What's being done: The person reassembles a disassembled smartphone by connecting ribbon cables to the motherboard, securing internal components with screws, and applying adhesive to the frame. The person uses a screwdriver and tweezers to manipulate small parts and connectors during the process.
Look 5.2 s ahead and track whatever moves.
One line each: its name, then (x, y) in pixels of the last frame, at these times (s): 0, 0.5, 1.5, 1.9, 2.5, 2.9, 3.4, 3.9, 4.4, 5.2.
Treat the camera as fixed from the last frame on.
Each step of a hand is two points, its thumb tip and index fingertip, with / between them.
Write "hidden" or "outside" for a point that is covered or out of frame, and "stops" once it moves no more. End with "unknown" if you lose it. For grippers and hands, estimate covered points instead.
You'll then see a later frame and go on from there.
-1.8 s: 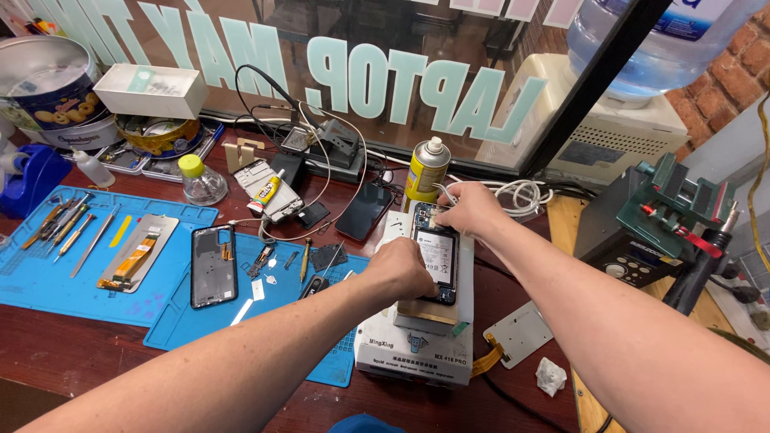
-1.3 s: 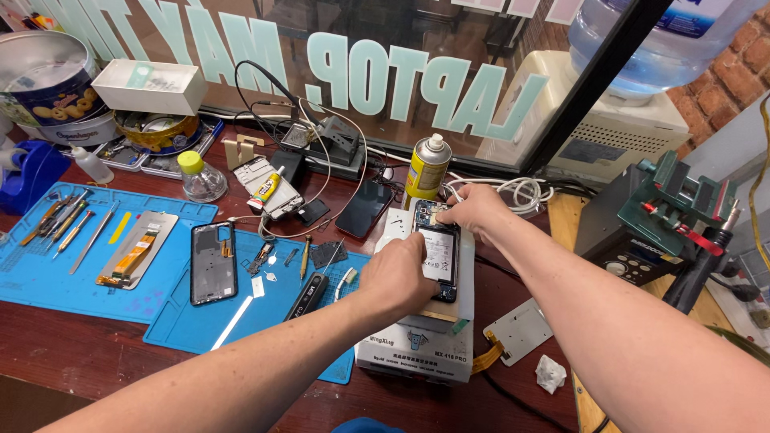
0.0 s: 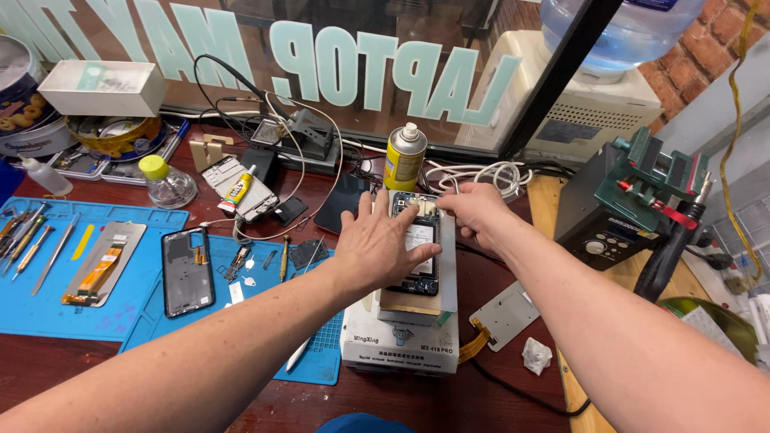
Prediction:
curved metal tweezers: (456, 188) (454, 193) (448, 192) (448, 191) (462, 200) (448, 254) (448, 264) (449, 260) (447, 231) (369, 280)
left hand: (438, 255)/(413, 211) (442, 253)/(418, 212) (418, 288)/(413, 217) (418, 289)/(414, 211) (379, 260)/(380, 253) (404, 305)/(415, 293) (409, 288)/(406, 283) (412, 291)/(412, 284) (431, 256)/(431, 275) (381, 248)/(382, 253)
right hand: (438, 202)/(442, 200) (433, 207)/(441, 204) (432, 207)/(437, 204) (431, 206)/(437, 199) (444, 205)/(450, 201) (428, 285)/(435, 230) (431, 295)/(440, 239) (432, 283)/(437, 238) (448, 247)/(442, 231) (428, 233)/(432, 208)

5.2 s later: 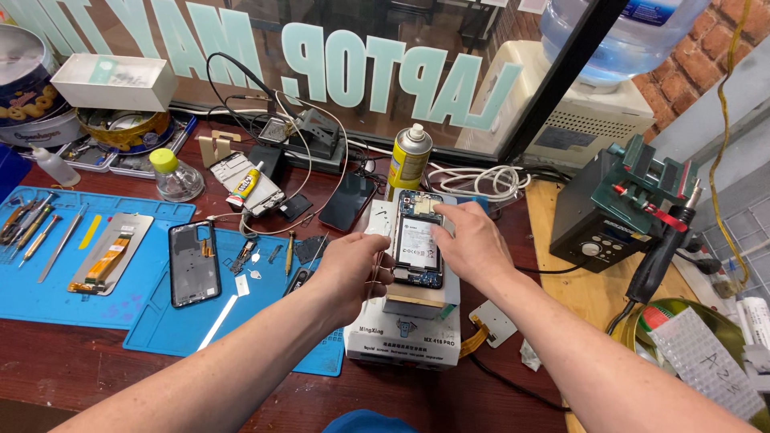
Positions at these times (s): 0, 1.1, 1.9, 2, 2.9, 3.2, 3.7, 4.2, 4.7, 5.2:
curved metal tweezers: (375, 272) hidden (364, 277) (368, 281) (304, 325) (241, 338) (242, 330) hidden hidden hidden
left hand: (387, 241)/(387, 247) (427, 253)/(418, 226) (381, 249)/(377, 250) (387, 255)/(380, 258) (310, 296)/(314, 297) (249, 304)/(250, 306) (254, 286)/(255, 284) (323, 256)/(326, 254) (414, 249)/(410, 218) (418, 250)/(408, 217)
right hand: (432, 229)/(436, 206) (446, 221)/(446, 216) (428, 262)/(440, 256) (428, 265)/(442, 261) (411, 245)/(414, 245) (379, 253)/(386, 253) (422, 230)/(425, 230) (438, 240)/(436, 236) (445, 243)/(443, 241) (435, 235)/(440, 243)

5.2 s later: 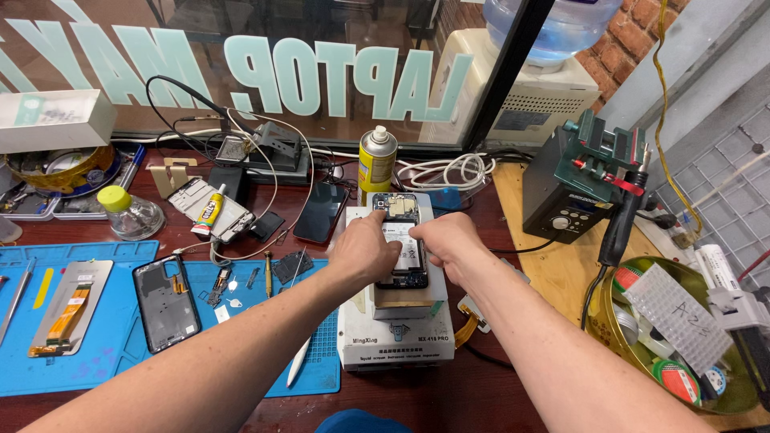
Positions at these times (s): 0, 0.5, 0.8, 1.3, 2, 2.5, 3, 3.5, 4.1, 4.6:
opened smartphone body: (401, 241) (400, 240) (399, 239) (399, 243) (399, 240) (397, 240) (398, 234) (400, 180) (401, 236) (399, 246)
left hand: (397, 247)/(382, 215) (412, 237)/(394, 200) (411, 239)/(393, 209) (405, 237)/(395, 211) (387, 230)/(392, 205) (378, 229)/(371, 232) (392, 223)/(381, 195) (409, 170)/(416, 179) (386, 218)/(394, 207) (386, 221)/(389, 228)
right hand: (412, 230)/(417, 236) (416, 229)/(419, 232) (417, 231)/(420, 234) (415, 228)/(418, 233) (409, 221)/(415, 225) (411, 229)/(421, 230) (413, 218)/(413, 213) (391, 194)/(410, 192) (419, 218)/(426, 207) (421, 238)/(420, 222)

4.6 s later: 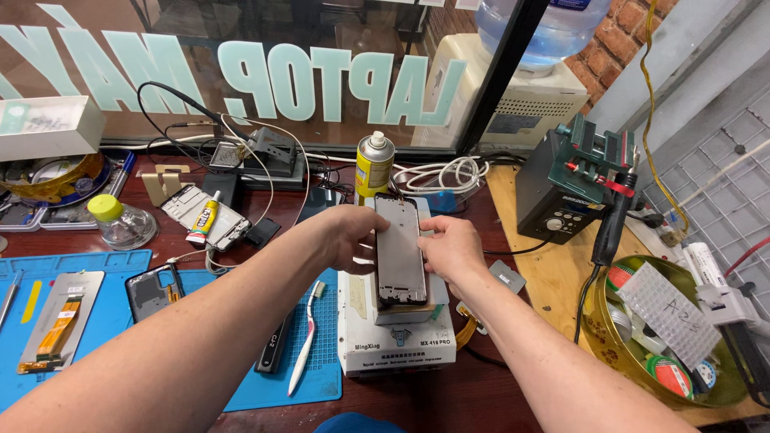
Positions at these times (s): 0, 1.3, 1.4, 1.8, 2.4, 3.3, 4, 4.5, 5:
left hand: (385, 225)/(388, 232) (377, 204)/(371, 204) (381, 203)/(374, 203) stops
right hand: (420, 242)/(418, 226) (404, 224)/(397, 207) stops

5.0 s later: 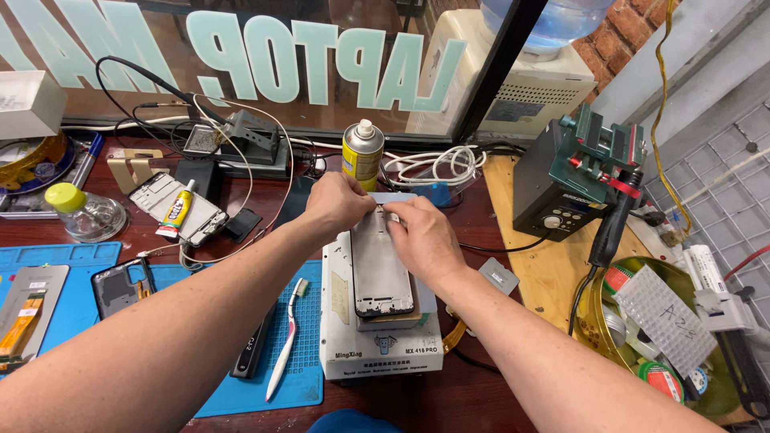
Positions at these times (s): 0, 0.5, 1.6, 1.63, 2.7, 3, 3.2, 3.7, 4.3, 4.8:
curved metal tweezers: hidden hidden (208, 357) (208, 357) (208, 357) (208, 357) (208, 357) (205, 363) (292, 240) (354, 247)
yellow glue tube: (177, 210) (177, 210) (177, 210) (177, 210) (327, 188) (407, 156) (410, 158) (401, 165) (432, 169) (360, 150)
left hand: (371, 204)/(363, 205) (369, 205)/(360, 206) (158, 308)/(147, 315) (155, 296)/(146, 302) (305, 167)/(293, 196) (319, 218)/(316, 222) (269, 267)/(266, 271) (223, 326)/(203, 331) (297, 192)/(298, 199) (392, 143)/(393, 172)
right hand: (393, 224)/(386, 208) (390, 225)/(391, 195) (262, 219)/(265, 217) (260, 218)/(263, 216) (319, 187)/(312, 173) (397, 162)/(394, 171) (406, 166)/(404, 173) (397, 168)/(391, 179) (427, 166)/(427, 169) (377, 183)/(382, 170)

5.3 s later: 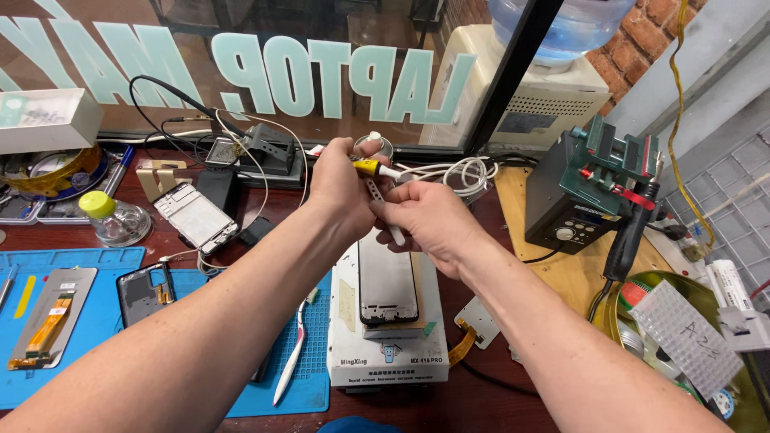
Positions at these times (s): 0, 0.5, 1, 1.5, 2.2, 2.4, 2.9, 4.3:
curved metal tweezers: (384, 212) (423, 201) (407, 222) (403, 226) (394, 256) (404, 259) stops
yellow glue tube: (365, 166) (341, 182) (351, 196) (355, 196) (346, 169) (374, 158) (418, 159) (418, 184)
left hand: (349, 140)/(377, 141) (369, 196)/(369, 203) (371, 225)/(378, 216) (368, 224)/(375, 211) (356, 158)/(369, 172) (390, 161)/(395, 171) (388, 187)/(387, 192) (380, 235)/(384, 215)
right hand: (375, 203)/(381, 209) (425, 214)/(426, 217) (415, 226)/(417, 228) (412, 233)/(411, 227) (400, 218)/(402, 211) (380, 194)/(388, 176) (413, 159)/(407, 169) (405, 185)/(407, 193)

